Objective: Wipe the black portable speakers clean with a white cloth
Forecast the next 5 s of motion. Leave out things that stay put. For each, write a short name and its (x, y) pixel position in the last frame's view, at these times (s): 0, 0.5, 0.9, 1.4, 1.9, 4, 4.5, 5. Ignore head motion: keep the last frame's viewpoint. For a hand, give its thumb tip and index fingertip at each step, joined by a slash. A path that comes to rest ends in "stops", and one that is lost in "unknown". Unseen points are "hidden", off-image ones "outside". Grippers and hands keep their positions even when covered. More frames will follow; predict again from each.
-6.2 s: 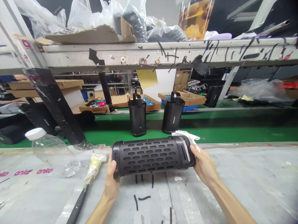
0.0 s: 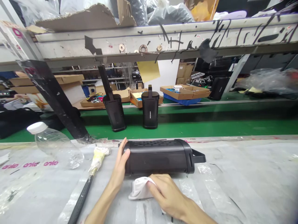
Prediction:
black portable speaker: (159, 157) (158, 150) (157, 149) (157, 148) (157, 148) (157, 148) (157, 149) (154, 147)
white cloth: (142, 188) (143, 185) (151, 183) (153, 180) (150, 191) (158, 195) (242, 124) (181, 133)
clear plastic bottle with white cap: (57, 146) (57, 146) (57, 146) (62, 143) (93, 161) (38, 157) stops
right hand: (148, 181)/(156, 191) (150, 176)/(144, 181) (155, 164)/(153, 171) (158, 161)/(147, 163) (155, 167)/(141, 173) (165, 180)/(157, 195) (236, 126)/(227, 122) (191, 130)/(186, 133)

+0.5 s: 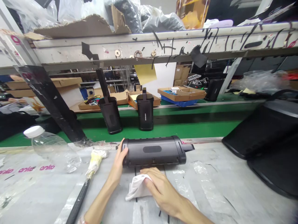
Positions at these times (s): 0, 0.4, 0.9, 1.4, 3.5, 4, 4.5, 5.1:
black portable speaker: (155, 152) (154, 151) (153, 149) (153, 149) (153, 149) (153, 150) (151, 148) (149, 149)
white cloth: (139, 187) (147, 184) (149, 181) (145, 192) (153, 196) (233, 124) (177, 134) (154, 138)
clear plastic bottle with white cap: (54, 150) (54, 150) (58, 147) (89, 163) (34, 161) stops
right hand: (146, 178)/(141, 183) (152, 165)/(149, 173) (154, 162)/(143, 164) (151, 168)/(137, 175) (159, 181)/(152, 196) (228, 127)/(220, 123) (186, 131)/(182, 134) (150, 152)/(149, 136)

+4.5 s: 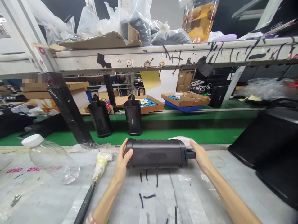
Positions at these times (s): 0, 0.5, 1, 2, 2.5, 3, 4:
black portable speaker: (156, 154) (156, 154) (158, 156) (169, 146) (152, 148) (158, 148) (168, 149)
white cloth: (183, 141) (161, 144) (165, 134) (177, 107) (187, 130) (155, 144) (188, 124)
left hand: (129, 148)/(127, 139) (130, 150)/(127, 140) (130, 153)/(127, 140) (166, 169)/(142, 129) (159, 147)/(139, 117) unknown
right hand: (192, 137)/(188, 140) (156, 157)/(156, 141) unknown

